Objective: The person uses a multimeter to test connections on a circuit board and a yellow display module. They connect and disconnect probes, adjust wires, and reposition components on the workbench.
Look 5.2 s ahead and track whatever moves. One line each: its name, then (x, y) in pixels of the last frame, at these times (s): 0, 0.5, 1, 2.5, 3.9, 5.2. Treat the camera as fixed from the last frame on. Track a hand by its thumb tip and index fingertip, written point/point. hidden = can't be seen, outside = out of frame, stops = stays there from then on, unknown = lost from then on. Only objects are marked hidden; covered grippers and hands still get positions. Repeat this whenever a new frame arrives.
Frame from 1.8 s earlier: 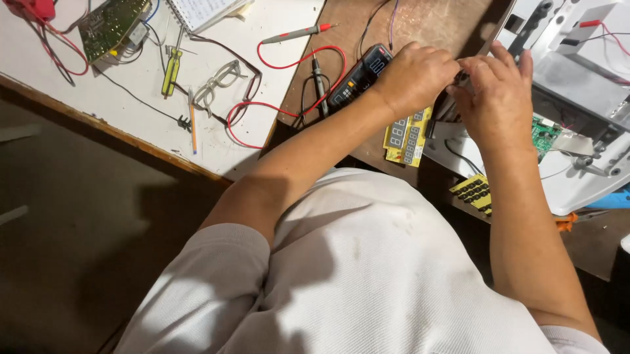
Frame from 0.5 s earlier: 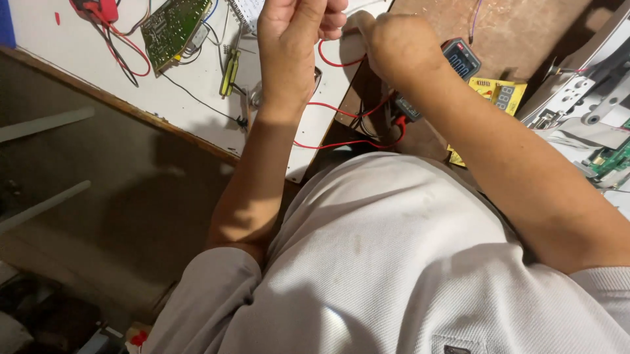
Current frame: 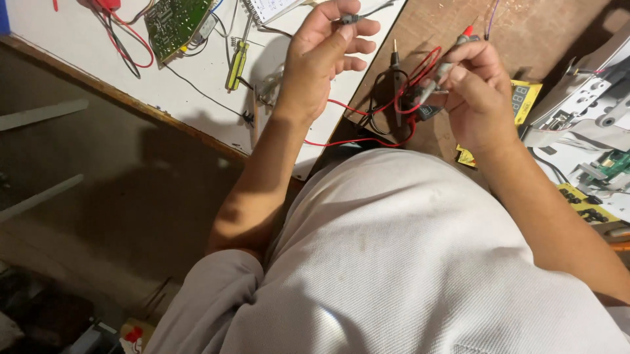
red-tipped multimeter probe: (448, 65) (421, 96) (406, 101) (380, 103) (371, 106) (371, 109)
black-tipped multimeter probe: (397, 84) (397, 84) (397, 84) (397, 84) (382, 77) (383, 78)
black barrel power plug with cable: (348, 19) (348, 47) (357, 47) (362, 46) (365, 52) (363, 57)
left hand: (350, 30)/(358, 13) (365, 42)/(381, 41) (374, 42)/(389, 46) (378, 84)/(384, 20) (372, 90)/(387, 31) (375, 94)/(384, 41)
right hand: (451, 72)/(453, 62) (432, 113)/(428, 90) (423, 121)/(417, 106) (425, 75)/(423, 79) (374, 63)/(372, 61) (372, 65)/(370, 64)

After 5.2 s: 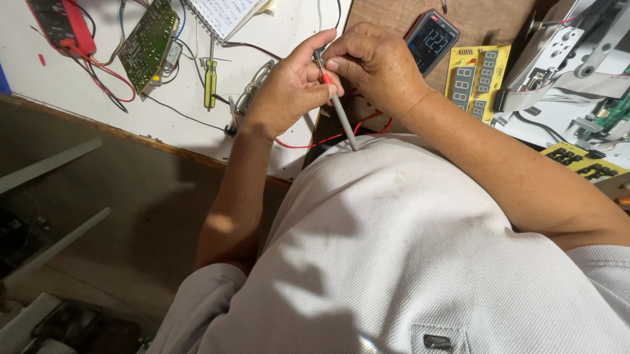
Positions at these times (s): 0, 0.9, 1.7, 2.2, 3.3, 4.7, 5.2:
red-tipped multimeter probe: (337, 103) (348, 91) (382, 15) (368, 33) stops
black-tipped multimeter probe: (342, 71) (360, 75) (386, 26) (498, 98) (556, 32) (383, 9) (383, 9)
black barrel power plug with cable: (318, 54) (311, 36) (381, 12) (481, 31) (512, 36) hidden hidden
left hand: (335, 88)/(336, 34) (308, 38)/(324, 20) (369, 24)/(367, 11) (467, 40)/(466, 33) (496, 45)/(510, 38) (542, 29)/(533, 16) (547, 39)/(546, 18)
right hand: (328, 60)/(326, 59) (334, 93)/(341, 77) (376, 15)/(377, 8) (508, 64)/(510, 73) (552, 18)/(533, 32) unknown

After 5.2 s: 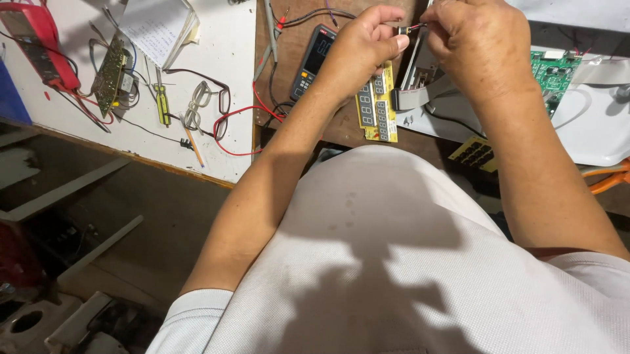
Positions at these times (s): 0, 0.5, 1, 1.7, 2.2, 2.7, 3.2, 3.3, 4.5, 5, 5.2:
DC power socket with red and black wires: (404, 30) (405, 29) (412, 33) (416, 38) (415, 35) (407, 40) (413, 44) (413, 42) (405, 48) (398, 39) (399, 39)
left hand: (406, 39)/(408, 20) (405, 37)/(412, 15) (409, 41)/(421, 20) (413, 46)/(426, 28) (408, 42)/(420, 26) (405, 24)/(409, 39) (413, 31)/(418, 49) (413, 33)/(418, 50) (406, 43)/(419, 41) (395, 46)/(409, 28) (402, 47)/(412, 31)
right hand: (437, 27)/(429, 16) (432, 29)/(430, 22) (434, 33)/(439, 30) (426, 38)/(439, 35) (445, 35)/(446, 31) (426, 35)/(427, 26) (432, 32)/(436, 36) (434, 31)/(439, 34) (429, 34)/(430, 34) unknown

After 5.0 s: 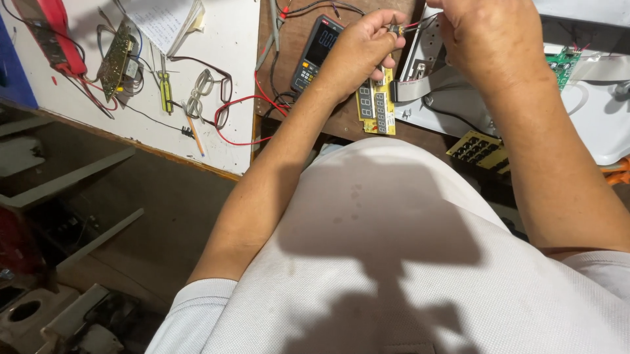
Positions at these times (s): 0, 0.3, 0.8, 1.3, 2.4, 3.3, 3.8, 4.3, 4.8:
DC power socket with red and black wires: (396, 29) (397, 29) (399, 27) (399, 28) (397, 28) (405, 25) (410, 22) (411, 18) (412, 13)
left hand: (393, 36)/(408, 20) (400, 38)/(410, 23) (400, 37)/(410, 20) (401, 39)/(409, 19) (399, 42)/(399, 2) (399, 27)/(404, 27) (398, 26)/(404, 28) (349, 11)/(349, 17) (357, 11)/(340, 22)

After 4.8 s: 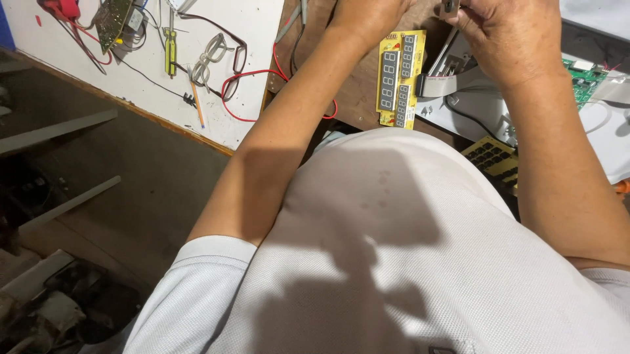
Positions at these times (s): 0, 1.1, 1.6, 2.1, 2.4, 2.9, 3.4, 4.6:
DC power socket with red and black wires: (450, 6) (441, 9) (440, 10) (440, 14) stops

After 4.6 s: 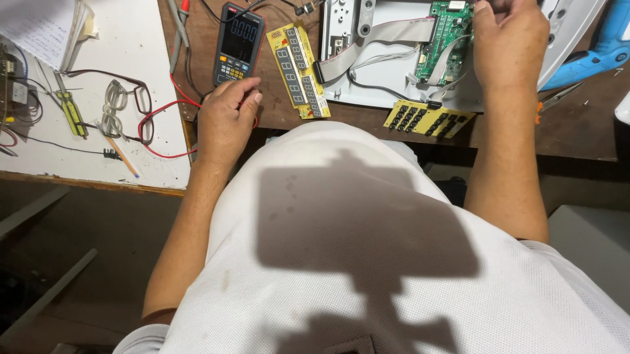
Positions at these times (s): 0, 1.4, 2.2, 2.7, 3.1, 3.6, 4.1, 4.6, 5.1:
left hand: (255, 95)/(257, 80) (239, 136)/(243, 125) (243, 145)/(248, 134) (241, 147)/(245, 135) (242, 147)/(247, 135) (252, 148)/(258, 136) (289, 138)/(293, 116) (301, 112)/(291, 74) (348, 114)/(310, 59)
right hand: (483, 3)/(484, 11) (465, 120)/(481, 104) (466, 113)/(478, 101) stops

